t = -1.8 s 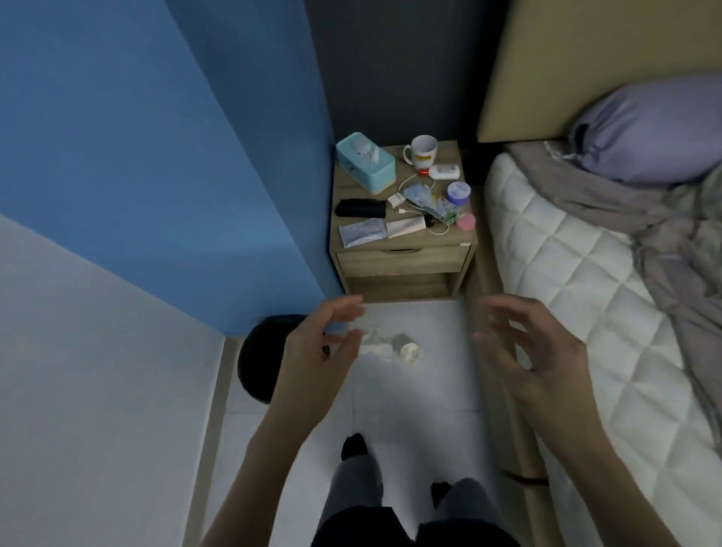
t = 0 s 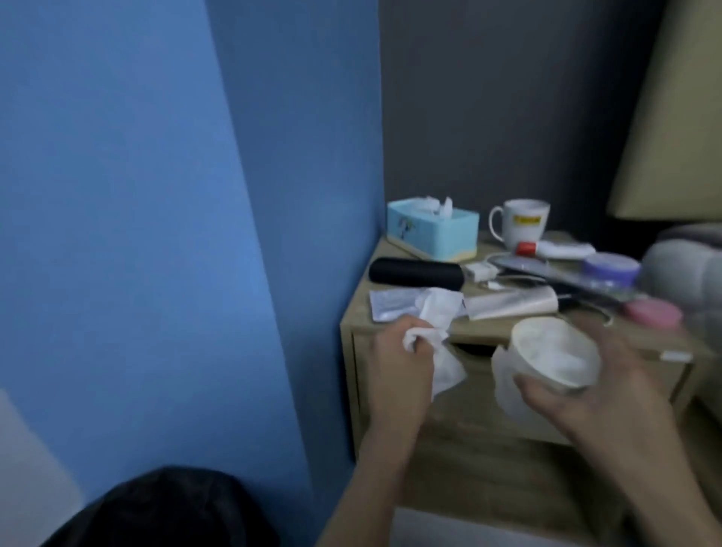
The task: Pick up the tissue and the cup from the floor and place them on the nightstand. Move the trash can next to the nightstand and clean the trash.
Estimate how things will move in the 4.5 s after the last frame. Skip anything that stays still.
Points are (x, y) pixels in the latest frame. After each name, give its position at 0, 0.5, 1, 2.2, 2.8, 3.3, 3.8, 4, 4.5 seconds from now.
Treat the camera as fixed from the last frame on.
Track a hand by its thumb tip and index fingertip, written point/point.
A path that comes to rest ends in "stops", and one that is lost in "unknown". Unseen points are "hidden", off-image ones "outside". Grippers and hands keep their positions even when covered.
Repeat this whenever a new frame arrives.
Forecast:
crumpled white tissue: (438, 338) (439, 301) (453, 302) (442, 293) stops
white paper cup: (549, 363) (508, 295) (500, 290) (503, 274) stops
left hand: (416, 342)/(442, 349) (419, 303)/(424, 284) (450, 316)/(448, 307) (436, 389)/(439, 318) outside unknown
right hand: (512, 377)/(563, 313) (489, 301)/(527, 256) (476, 326)/(535, 279) (525, 390)/(541, 316) outside unknown

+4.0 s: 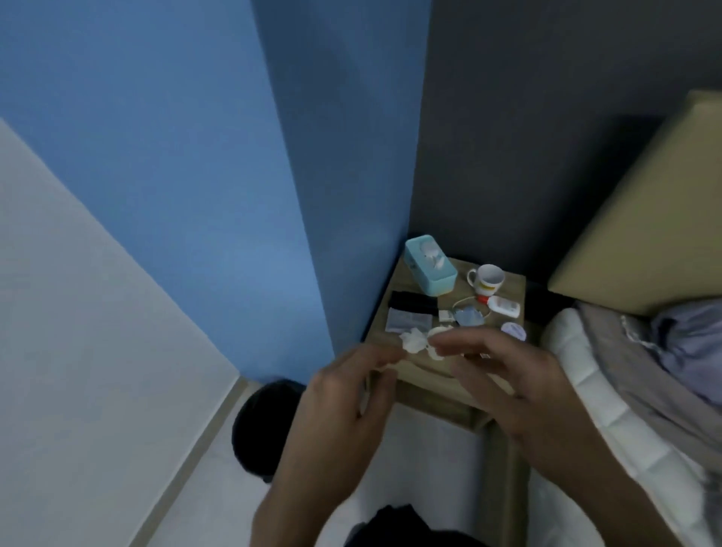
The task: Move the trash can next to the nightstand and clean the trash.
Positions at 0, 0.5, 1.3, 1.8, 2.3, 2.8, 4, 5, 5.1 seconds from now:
crumpled white tissue: (414, 341) (414, 341) (414, 341) (414, 341) (414, 341) (414, 341) (414, 341) (416, 355) (416, 357)
black-lined trash can: (269, 429) (269, 429) (269, 429) (269, 429) (283, 426) (334, 450) (417, 479) stops
left hand: (391, 370)/(411, 362) (327, 344)/(327, 329) (360, 464)/(339, 453) (321, 468)/(307, 461) (316, 462)/(308, 451) (367, 485)/(363, 477) (431, 423)/(419, 409) (420, 349)/(414, 348) (414, 364)/(408, 362)
right hand: (456, 362)/(433, 346) (360, 314)/(330, 310) (361, 428)/(340, 422) (333, 446)/(310, 441) (324, 433)/(317, 439) (374, 451)/(372, 461) (444, 425)/(428, 420) (442, 353)/(433, 327) (440, 362)/(429, 334)

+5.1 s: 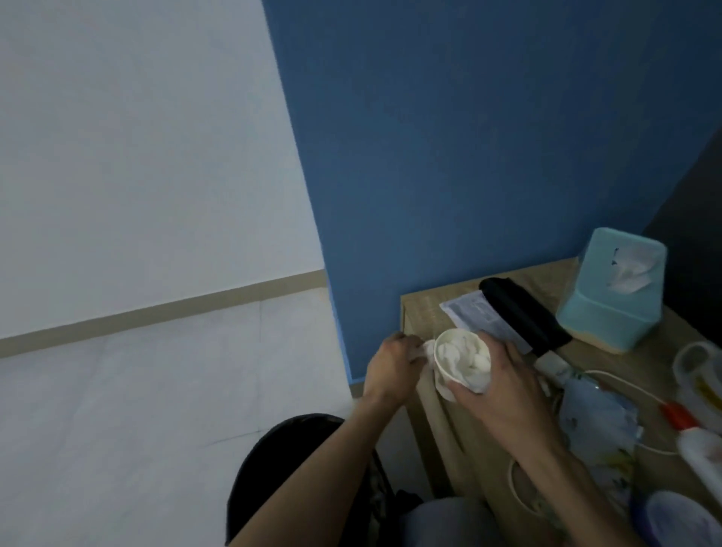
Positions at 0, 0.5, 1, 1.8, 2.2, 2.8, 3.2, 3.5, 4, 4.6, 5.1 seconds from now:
crumpled white tissue: (428, 352) (266, 506) (320, 527) (320, 527) (320, 527) (320, 527) hidden hidden hidden hidden hidden
white paper cup: (461, 361) (303, 468) hidden hidden hidden hidden hidden hidden hidden hidden hidden
black-lined trash can: (296, 479) (296, 479) (296, 479) (296, 479) (296, 479) (296, 479) (307, 509) (310, 507) (313, 498) (285, 393) (262, 351)
scissors packaging card: (598, 434) hidden hidden (578, 413) (597, 393) (453, 399) (353, 483) (287, 367) stops
left hand: (415, 357)/(414, 350) (256, 521)/(259, 497) (331, 444)/(326, 403) (467, 415)/(466, 405) (469, 411)/(449, 395) (352, 440)/(349, 431) (237, 539)/(228, 525) outside (240, 536)/(247, 533) (229, 410)/(233, 404) (256, 391)/(260, 387)
right hand: (442, 381)/(469, 332) (291, 494)/(317, 419) (375, 452)/(386, 392) (531, 478)/(575, 430) (616, 460)/(621, 441) (456, 439)/(442, 409) (330, 499)/(329, 488) (318, 501)/(342, 486) (335, 525)/(357, 517) (319, 379)/(327, 383) (335, 360)/(335, 358)

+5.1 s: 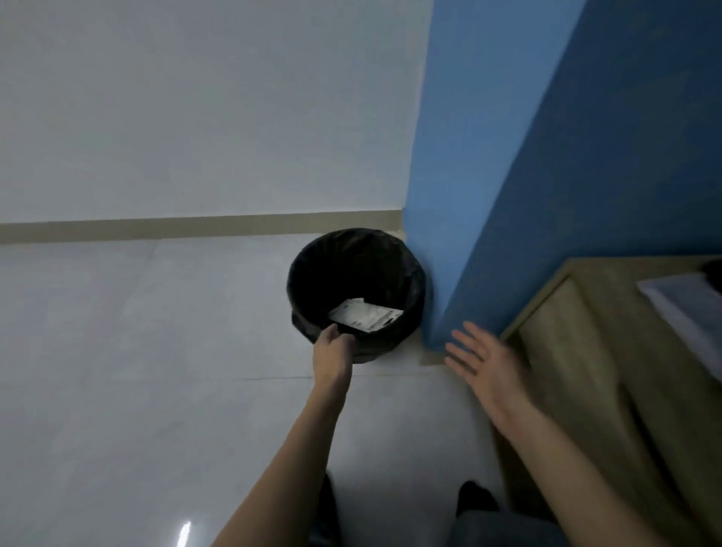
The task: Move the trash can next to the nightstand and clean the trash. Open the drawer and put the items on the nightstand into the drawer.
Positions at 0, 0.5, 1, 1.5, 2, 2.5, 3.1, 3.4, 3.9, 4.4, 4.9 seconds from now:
black-lined trash can: (357, 293) (370, 304) stops
wooden nightstand drawer: (587, 395) (587, 395) (586, 440) (591, 446) (588, 438) (592, 475) (546, 487) (546, 484) (594, 521) stops
left hand: (350, 343)/(352, 338) (637, 471)/(645, 476) (670, 506)/(640, 489) (676, 502)/(656, 492) (649, 482)/(647, 485) (636, 486)/(639, 493) (465, 483)/(457, 478) (457, 485)/(449, 479) outside outside outside/(717, 452)
right hand: (472, 329)/(462, 323) outside outside outside outside outside outside outside outside outside outside

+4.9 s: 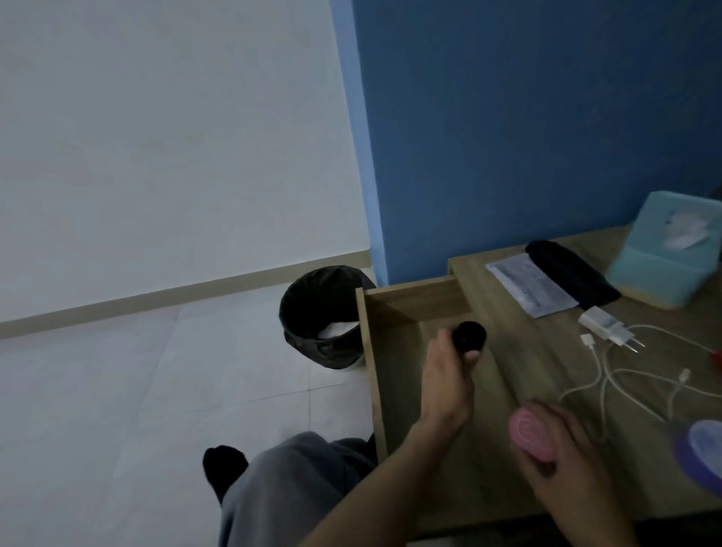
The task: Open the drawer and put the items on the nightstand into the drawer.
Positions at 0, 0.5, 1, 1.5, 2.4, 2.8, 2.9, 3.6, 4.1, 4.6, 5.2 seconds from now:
white tube with black cap: (465, 341) (431, 399) hidden hidden (417, 469) stops
round pink container: (531, 434) (458, 456) hidden hidden hidden hidden (466, 487) stops
purple cream jar: (702, 455) (702, 455) (702, 455) (702, 455) (690, 439) (624, 397) (595, 382) (494, 353) (421, 386) (423, 368) (415, 379)
white bottle with red cap: (716, 361) (716, 361) (716, 361) (716, 361) (716, 361) outside outside (564, 373) (477, 379) (457, 385) (446, 394)
left hand: (478, 345)/(465, 332) (435, 406)/(428, 383) (417, 422)/(411, 408) (421, 426)/(419, 423) (635, 452)/(651, 397) (617, 435)/(615, 378) (599, 424)/(590, 367) (522, 394)/(480, 341) (452, 419)/(419, 354) (437, 393)/(408, 340) (424, 399)/(413, 361)
right hand: (508, 455)/(522, 413) (449, 443)/(450, 434) (447, 470)/(454, 448) (446, 456)/(455, 420) (640, 444)/(703, 408) outside outside (538, 394)/(562, 346) (454, 397)/(476, 357) (439, 395)/(460, 359) (435, 403)/(459, 385)

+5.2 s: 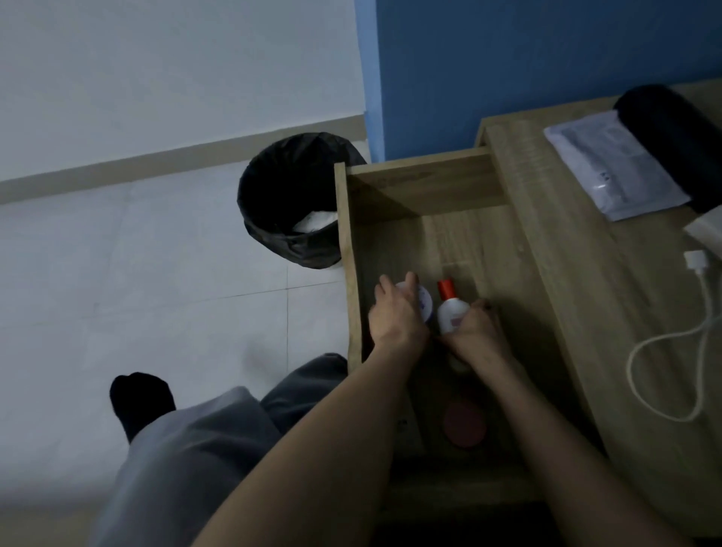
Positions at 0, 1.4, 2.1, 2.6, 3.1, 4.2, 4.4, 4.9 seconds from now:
purple cream jar: (416, 303) (404, 317) stops
white bottle with red cap: (453, 318) (459, 334) stops
flat white sachet: (614, 165) (616, 156) (555, 228) (424, 225) (397, 249) (401, 257) stops
white charger plug: (707, 231) (711, 231) (654, 219) (510, 236) (449, 246) (450, 257) stops
black glasses case: (673, 141) (673, 141) (673, 141) (673, 141) (673, 141) (670, 149) (655, 154) (606, 191)
left hand: (424, 326)/(415, 275) (637, 214)/(650, 161) (559, 238)/(507, 225) (432, 250)/(417, 246) (409, 267)/(390, 272) (579, 229)/(551, 198) (571, 241)/(558, 218) (589, 212)/(554, 199)
right hand: (439, 329)/(472, 305) (672, 239)/(708, 236) (623, 223)/(661, 200) (481, 239)/(508, 218) (441, 251)/(459, 236) (688, 182)/outside (679, 184)/outside (639, 214)/(688, 183)

